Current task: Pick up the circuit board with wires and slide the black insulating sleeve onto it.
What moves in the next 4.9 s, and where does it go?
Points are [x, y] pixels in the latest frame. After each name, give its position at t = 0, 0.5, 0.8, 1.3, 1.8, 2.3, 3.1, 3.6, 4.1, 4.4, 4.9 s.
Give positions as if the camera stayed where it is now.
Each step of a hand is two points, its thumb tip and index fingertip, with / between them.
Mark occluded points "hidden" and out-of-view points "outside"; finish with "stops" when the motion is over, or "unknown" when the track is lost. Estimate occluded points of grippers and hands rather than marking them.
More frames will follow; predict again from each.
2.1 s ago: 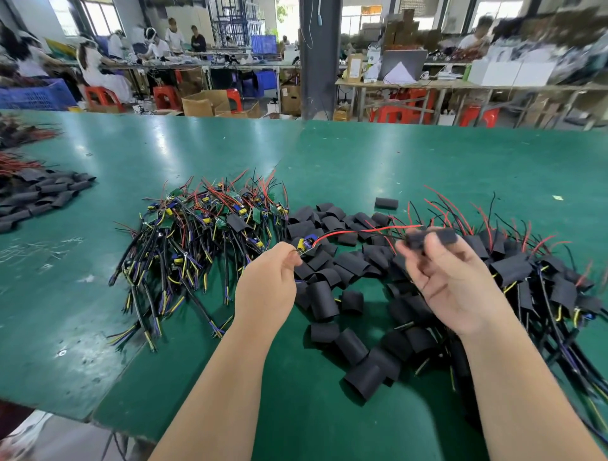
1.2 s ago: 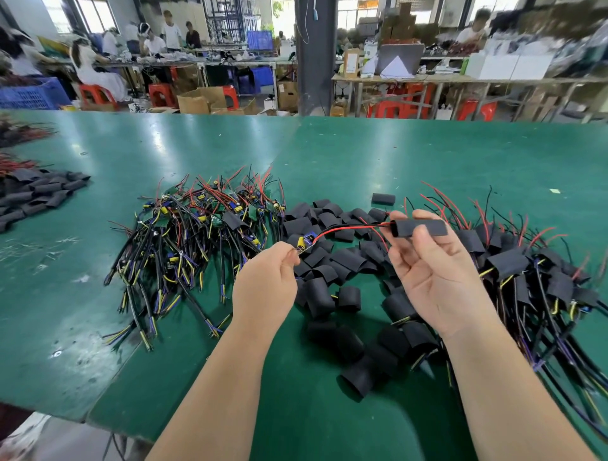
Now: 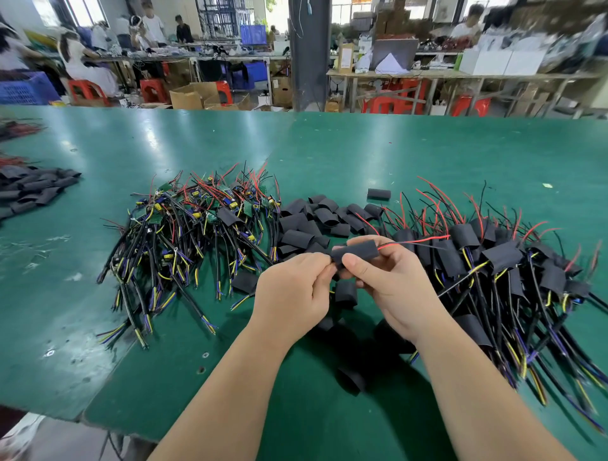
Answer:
circuit board with wires: [346, 255] [350, 256] [354, 247] [349, 255] [358, 249] [355, 244] [359, 246] [495, 206] hidden hidden hidden
black insulating sleeve: [354, 252] [356, 253] [362, 244] [353, 254] [367, 248] [373, 244] [362, 245] [495, 205] [462, 266] stops
left hand: [325, 263]/[322, 276] [338, 266]/[334, 275] [331, 257]/[337, 259] [325, 258]/[323, 260] [329, 254]/[332, 249] [332, 247]/[337, 257] [319, 251]/[318, 241] [286, 246]/[298, 245] [295, 254]/[307, 254] stops
right hand: [347, 261]/[347, 241] [353, 253]/[350, 233] [361, 246]/[374, 247] [354, 246]/[369, 243] [362, 247]/[357, 229] [369, 239]/[362, 227] [354, 249]/[369, 230] [496, 198]/[478, 188] [419, 282]/[440, 303] [454, 304]/[460, 303] [435, 352]/[454, 322]

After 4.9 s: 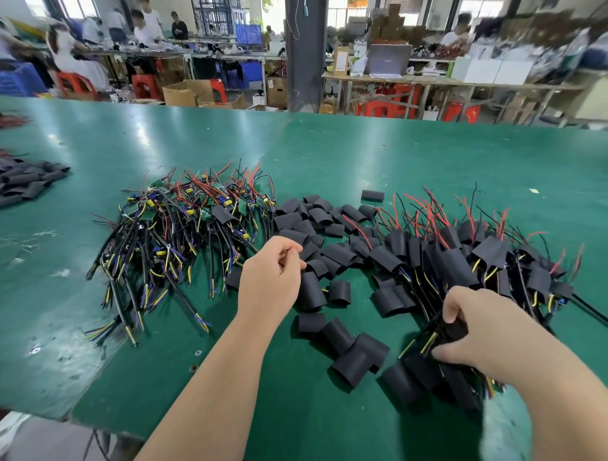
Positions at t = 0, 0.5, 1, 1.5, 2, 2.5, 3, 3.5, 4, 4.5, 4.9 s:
black insulating sleeve: [456, 330] [437, 273] hidden hidden hidden hidden hidden hidden hidden hidden hidden
black insulating sleeve: [462, 388] [462, 388] [439, 358] hidden hidden hidden hidden hidden hidden hidden hidden
sleeved circuit board with wires: [221, 214] [221, 214] [221, 214] [224, 209] [228, 204] [351, 189] [438, 181] [473, 228] hidden hidden hidden
sleeved circuit board with wires: hidden hidden hidden hidden hidden hidden hidden hidden hidden [251, 184] [365, 156]
left hand: [290, 251]/[302, 251] [287, 251]/[301, 252] [279, 249]/[292, 249] [239, 219]/[244, 214] [230, 208]/[231, 196] [338, 213]/[332, 202] [330, 198]/[341, 197] [259, 218]/[262, 208] [242, 202]/[248, 201] [266, 188]/[265, 183] [364, 253]/[363, 212]
right hand: [426, 350]/[446, 321] [406, 280]/[418, 261] [428, 372]/[420, 346] [349, 289]/[358, 281] [384, 267]/[384, 273] [324, 266]/[341, 232] [423, 202]/[422, 193] [386, 251]/[386, 239] [399, 274]/[425, 247] [456, 269]/[457, 245] [414, 220]/[418, 206]

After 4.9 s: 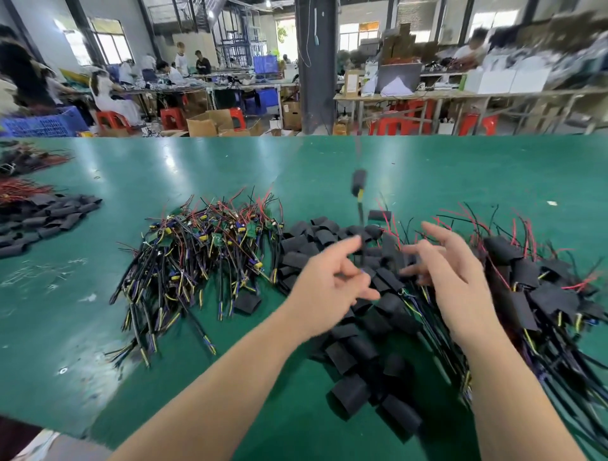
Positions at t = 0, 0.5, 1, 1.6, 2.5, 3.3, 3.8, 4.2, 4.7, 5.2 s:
sleeved circuit board with wires: [359, 183] [460, 240] [465, 255] hidden hidden hidden hidden hidden hidden hidden
bunch of black sleeves: [361, 352] [369, 349] [355, 336] [361, 343] [354, 309] [323, 313] stops
circuit board with wires: hidden hidden hidden hidden hidden hidden [226, 250] [219, 210] [320, 222] [356, 271]
left hand: [363, 276]/[361, 236] [408, 338]/[404, 303] [385, 325]/[376, 281] [417, 356]/[418, 315] [407, 326]/[397, 289] [237, 259]/[227, 245] [237, 262]/[242, 262] [232, 209]/[222, 202] [328, 235]/[340, 144] [352, 285]/[343, 232]
right hand: [411, 242]/[414, 228] [419, 285]/[416, 283] [419, 278]/[431, 291] [431, 295]/[422, 286] [437, 272]/[428, 269] [408, 285]/[399, 284] [401, 288]/[391, 287] [398, 285]/[389, 284] [365, 271]/[350, 248] [356, 269]/[357, 259]

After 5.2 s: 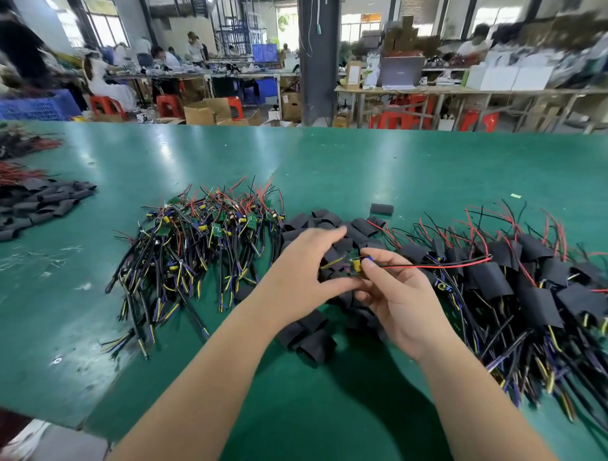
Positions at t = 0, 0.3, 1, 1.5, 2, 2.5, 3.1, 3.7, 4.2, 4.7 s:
circuit board with wires: [361, 264] [355, 266] [306, 250] [293, 246] [293, 247] [295, 247] [294, 246] [306, 254] [308, 256] [336, 269]
black insulating sleeve: hidden hidden [334, 291] [335, 283] [392, 260] hidden hidden hidden hidden hidden
black insulating sleeve: hidden hidden hidden hidden hidden [308, 288] [334, 268] [429, 236] [391, 242] [341, 266]
left hand: [357, 279]/[349, 224] [335, 272]/[340, 250] [274, 262]/[285, 259] [266, 256]/[274, 258] [268, 255]/[279, 257] [270, 255]/[278, 255] [267, 255]/[277, 255] [271, 268]/[286, 261] [282, 264]/[293, 266] [305, 281]/[309, 288]
right hand: [362, 262]/[363, 253] [362, 261]/[364, 259] [328, 299]/[328, 276] [326, 280]/[335, 282] [375, 249]/[396, 252] [295, 292]/[299, 269] [322, 281]/[340, 285] [446, 230]/[432, 236] [387, 235]/[391, 237] [336, 269]/[341, 260]

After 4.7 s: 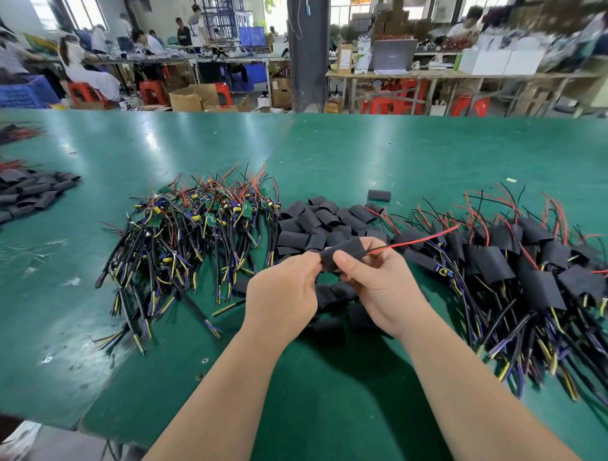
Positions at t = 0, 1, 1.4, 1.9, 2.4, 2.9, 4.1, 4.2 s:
circuit board with wires: [337, 256] [444, 235] hidden hidden hidden hidden hidden hidden
black insulating sleeve: [343, 253] [444, 235] hidden hidden hidden hidden hidden hidden
circuit board with wires: hidden hidden [242, 249] [221, 222] [388, 233] [367, 239] [333, 255] [335, 256]
left hand: [306, 270]/[310, 277] [244, 265]/[236, 244] [247, 247]/[258, 242] [228, 223]/[252, 223] [241, 234]/[248, 252] [338, 256]/[338, 242] [309, 251]/[314, 250] [315, 253]/[318, 254]
right hand: [338, 256]/[342, 247] [431, 235]/[432, 219] [394, 251]/[388, 240] [349, 263]/[342, 254] [374, 234]/[365, 223] [353, 239]/[348, 235] [340, 248]/[339, 254] [341, 247]/[340, 255]

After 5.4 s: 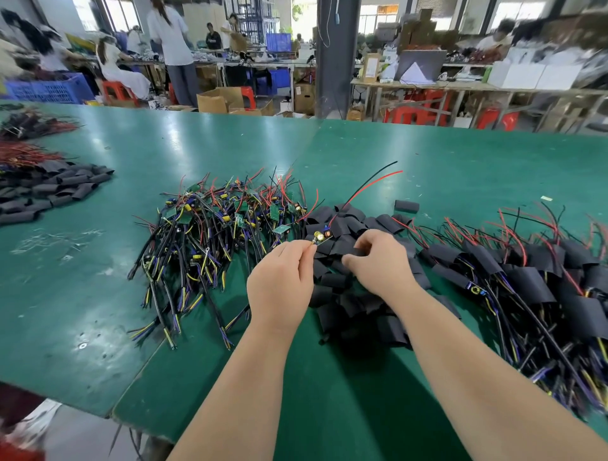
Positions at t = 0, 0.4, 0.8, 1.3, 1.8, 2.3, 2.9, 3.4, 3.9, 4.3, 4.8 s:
circuit board with wires: [321, 236] [320, 236] [318, 240] [312, 235] [319, 238] [345, 258] [361, 267] [367, 270] [377, 272] stops
black insulating sleeve: hidden hidden hidden [340, 219] [409, 250] [472, 237] [477, 234] [476, 237] [414, 263] [406, 258] [388, 265]
left hand: [308, 246]/[309, 248] [306, 247]/[308, 248] [305, 251]/[307, 250] [299, 246]/[302, 248] [304, 250]/[308, 251] [325, 264]/[327, 264] [342, 271]/[343, 274] [348, 274]/[350, 275] [357, 275]/[357, 277] [353, 270]/[353, 271] [355, 271]/[355, 271]
right hand: [342, 254]/[354, 251] [328, 255]/[344, 239] [306, 240]/[318, 205] [330, 228]/[341, 226] [387, 241]/[388, 266] [499, 221]/[454, 221] [514, 221]/[461, 221] [504, 217]/[465, 223] [399, 247]/[401, 245] [407, 254]/[399, 241] [392, 259]/[376, 255]

